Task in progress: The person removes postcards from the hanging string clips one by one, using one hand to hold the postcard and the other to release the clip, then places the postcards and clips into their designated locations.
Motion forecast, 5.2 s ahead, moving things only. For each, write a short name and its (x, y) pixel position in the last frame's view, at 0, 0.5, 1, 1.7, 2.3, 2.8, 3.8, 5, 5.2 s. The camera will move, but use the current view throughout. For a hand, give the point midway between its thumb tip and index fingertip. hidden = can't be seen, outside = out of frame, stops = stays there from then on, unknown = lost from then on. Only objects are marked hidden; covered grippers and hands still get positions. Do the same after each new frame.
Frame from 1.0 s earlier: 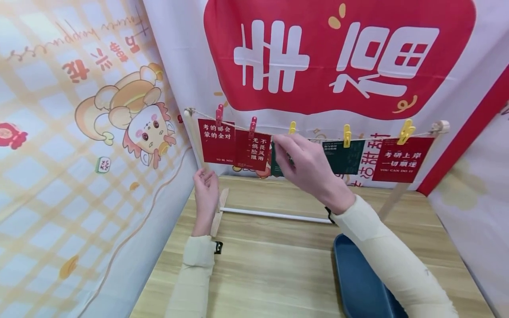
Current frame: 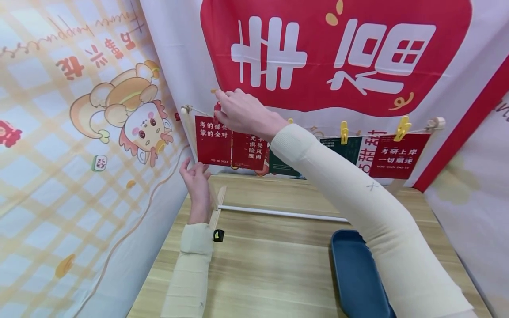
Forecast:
red postcard with horizontal text: (213, 141) (214, 143) (213, 145) (215, 147) (215, 146) (212, 147) (210, 147) (203, 158) (205, 160)
red clothespin: (217, 112) (216, 114) (216, 116) (215, 115) (214, 114) (214, 105) (222, 98) (252, 113) (264, 116)
left hand: (191, 160) (192, 158) (193, 158) (197, 159) (197, 159) (195, 159) (194, 160) (187, 172) (189, 174)
right hand: (213, 110) (212, 116) (211, 113) (208, 113) (205, 110) (208, 95) (218, 86) (251, 107) (264, 110)

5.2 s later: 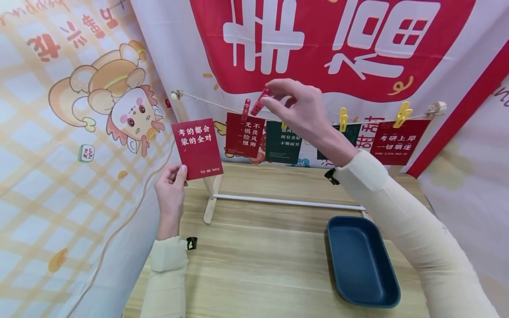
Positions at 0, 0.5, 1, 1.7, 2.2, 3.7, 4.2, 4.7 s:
red postcard with horizontal text: (197, 149) (200, 156) (208, 172) (212, 191) (220, 205) (225, 238) (226, 244) (228, 250)
red clothespin: (259, 102) (283, 129) (311, 160) (336, 201) (343, 226) (344, 240) hidden hidden
left hand: (181, 165) (187, 173) (194, 187) (196, 205) (202, 216) (209, 243) (208, 248) (210, 255)
right hand: (260, 95) (282, 122) (308, 157) (327, 201) (333, 226) (339, 243) stops

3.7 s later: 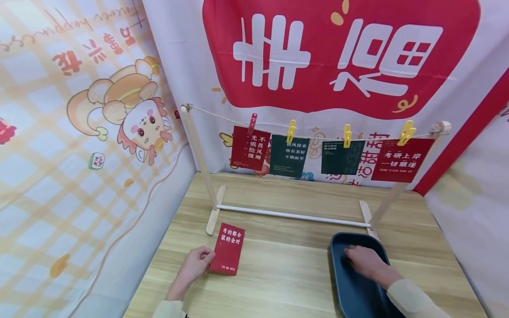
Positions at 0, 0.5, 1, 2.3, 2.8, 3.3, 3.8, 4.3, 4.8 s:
red postcard with horizontal text: (227, 249) (228, 255) (230, 261) (251, 264) stops
left hand: (211, 254) (210, 258) (212, 266) (212, 267) (213, 240) (218, 202) (221, 174) (224, 156) (229, 150)
right hand: (343, 259) (343, 258) (344, 257) (339, 232) (324, 215) (309, 177) (289, 150) (271, 137) (255, 127)

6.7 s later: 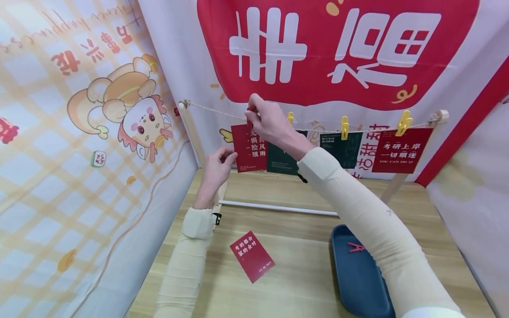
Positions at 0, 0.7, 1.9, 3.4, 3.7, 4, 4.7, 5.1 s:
red postcard with vertical text: (250, 148) (250, 147) (246, 183) (254, 248) (254, 251) (253, 255) stops
red clothespin: (251, 118) (252, 106) (280, 151) (340, 224) (345, 232) (347, 240) (350, 248) (352, 256)
left hand: (233, 154) (233, 153) (233, 191) (241, 254) (242, 260) (241, 266) (239, 266) (240, 260)
right hand: (242, 116) (247, 100) (271, 155) (329, 228) (334, 234) (336, 243) (337, 249) (343, 257)

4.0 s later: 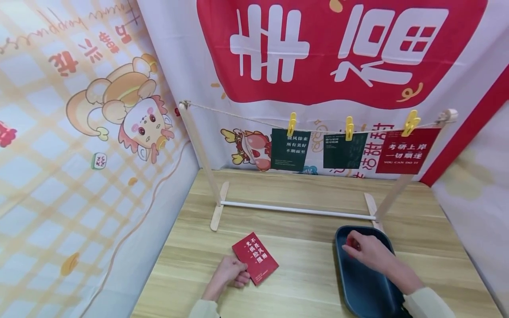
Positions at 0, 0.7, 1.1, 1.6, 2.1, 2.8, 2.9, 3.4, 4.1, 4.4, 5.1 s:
red clothespin: (352, 242) (355, 250) (357, 258) hidden hidden (372, 274) stops
left hand: (243, 268) (241, 268) (242, 262) (271, 259) (274, 240) (258, 197) (256, 192) (258, 169) (264, 146) (267, 144) (271, 149)
right hand: (340, 245) (340, 251) (347, 259) (351, 266) (356, 260) (342, 200) (342, 192) (318, 154) (290, 121) (288, 119) (283, 126)

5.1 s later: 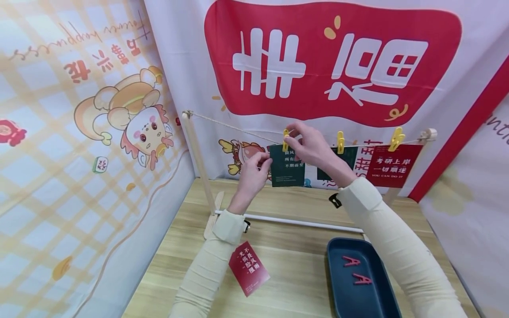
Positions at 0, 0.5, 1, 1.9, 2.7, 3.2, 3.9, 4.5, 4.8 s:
green postcard with large white text: (287, 166) (286, 166) (285, 167) (279, 170) (260, 185) (249, 196) (252, 222) (244, 249) (242, 256)
yellow clothespin: (286, 140) (285, 139) (287, 129) (301, 132) (315, 168) (322, 192) (343, 223) (350, 252) (356, 262)
left hand: (268, 158) (268, 157) (266, 159) (258, 169) (239, 185) (229, 197) (231, 222) (225, 246) (224, 254)
right hand: (280, 136) (278, 136) (284, 129) (298, 131) (314, 164) (319, 188) (337, 219) (341, 248) (344, 259)

